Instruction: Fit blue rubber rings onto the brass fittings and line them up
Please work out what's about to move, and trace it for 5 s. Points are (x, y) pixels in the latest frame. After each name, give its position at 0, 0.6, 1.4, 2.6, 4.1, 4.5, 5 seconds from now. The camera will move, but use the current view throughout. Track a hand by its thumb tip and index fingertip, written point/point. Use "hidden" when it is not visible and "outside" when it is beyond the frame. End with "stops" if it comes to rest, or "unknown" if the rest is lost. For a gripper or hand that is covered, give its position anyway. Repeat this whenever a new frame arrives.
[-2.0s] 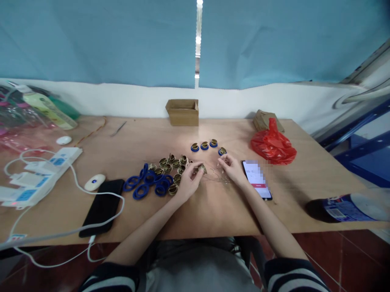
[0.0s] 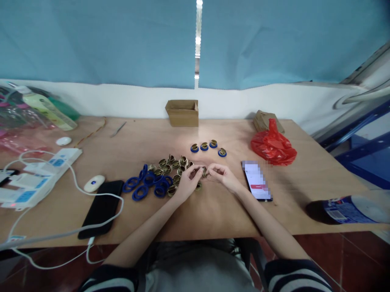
left hand: (203, 169)/(205, 168) (203, 170)/(206, 168) (204, 174)/(207, 169) (202, 174)/(207, 170) (200, 169)/(202, 164) (202, 170)/(205, 163) (206, 176)/(201, 161)
right hand: (208, 171)/(208, 175) (207, 178)/(209, 178) (206, 179)/(211, 178) (204, 180)/(203, 183) (206, 174)/(207, 173) (208, 173)/(208, 173) (210, 172)/(211, 171)

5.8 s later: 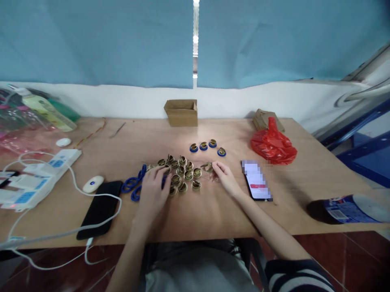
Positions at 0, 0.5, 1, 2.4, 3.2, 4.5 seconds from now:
blue rubber ring: (151, 176) (155, 174) (200, 173) (205, 170) (207, 167) (206, 166)
left hand: (171, 175)/(171, 169) (158, 180)/(157, 179) (200, 179)/(200, 170) (209, 176)/(206, 165) (202, 168)/(204, 162) (205, 171)/(204, 163)
right hand: (212, 163)/(212, 172) (210, 165)/(210, 173) (207, 169)/(207, 177) (208, 166)/(207, 172) (210, 166)/(208, 168) (212, 167)/(211, 162)

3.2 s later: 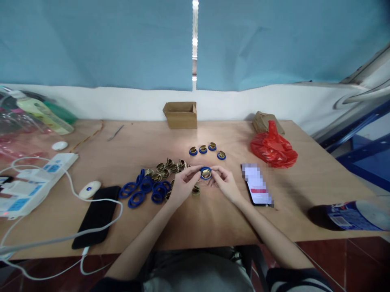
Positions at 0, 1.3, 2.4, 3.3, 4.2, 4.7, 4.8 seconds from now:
brass fitting: (206, 173) (206, 172) (224, 160) (221, 156) stops
blue rubber ring: (206, 173) (205, 172) (223, 162) (221, 158) stops
brass fitting: (196, 177) (196, 177) (196, 177) (196, 177) (196, 178) (198, 169) (195, 168)
left hand: (201, 173)/(203, 167) (204, 176)/(203, 167) (212, 194)/(217, 192) (211, 193)/(216, 192) (198, 175)/(199, 176) (194, 168)/(193, 169) (194, 167)/(191, 169)
right hand: (210, 171)/(207, 172) (211, 171)/(211, 167) (227, 162)/(224, 160) (225, 163)/(222, 163) (210, 172)/(209, 175) (214, 167)/(214, 168) (214, 166)/(215, 169)

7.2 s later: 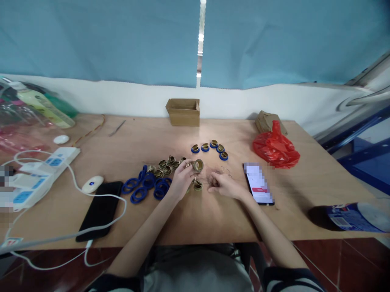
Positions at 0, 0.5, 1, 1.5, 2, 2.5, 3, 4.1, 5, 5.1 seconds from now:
brass fitting: (198, 165) (198, 166) (198, 165) (199, 166) (199, 166) (201, 167) (201, 168) (207, 173) stops
left hand: (195, 165)/(192, 163) (195, 165)/(193, 163) (195, 165)/(193, 163) (195, 165)/(193, 163) (195, 165)/(193, 163) (198, 165)/(196, 165) (199, 166)/(201, 165) (208, 177)/(208, 170) stops

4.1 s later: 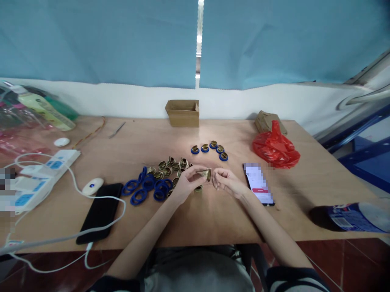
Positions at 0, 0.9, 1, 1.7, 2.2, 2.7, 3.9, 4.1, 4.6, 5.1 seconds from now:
left hand: (207, 178)/(207, 171) (207, 177)/(207, 171) (207, 177)/(207, 171) (208, 180)/(207, 174) (208, 181)/(208, 174) (208, 182)/(207, 175) (202, 171)/(201, 166) (205, 172)/(204, 168) (209, 177)/(208, 170) (176, 187)/(176, 179)
right hand: (214, 175)/(215, 182) (212, 177)/(213, 180) (212, 177)/(213, 180) (210, 179)/(215, 182) (211, 179)/(215, 182) (212, 179)/(216, 182) (205, 183)/(203, 178) (206, 178)/(206, 178) (213, 169)/(214, 178) (215, 166)/(219, 175)

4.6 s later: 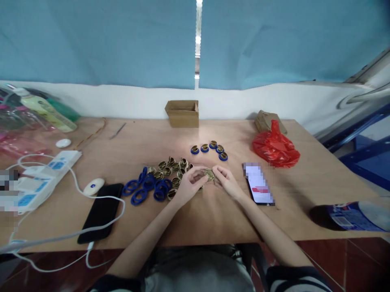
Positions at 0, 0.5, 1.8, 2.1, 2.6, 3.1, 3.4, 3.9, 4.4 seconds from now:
blue rubber ring: (160, 195) hidden (210, 174) (209, 173) (208, 171) (208, 174) (211, 168) stops
left hand: (208, 177)/(208, 170) (176, 186)/(176, 179) (211, 179)/(213, 169) (213, 179)/(212, 166) (205, 172)/(209, 164) (205, 172)/(209, 167) (207, 173)/(211, 168) (207, 173)/(210, 172) (205, 173)/(205, 177)

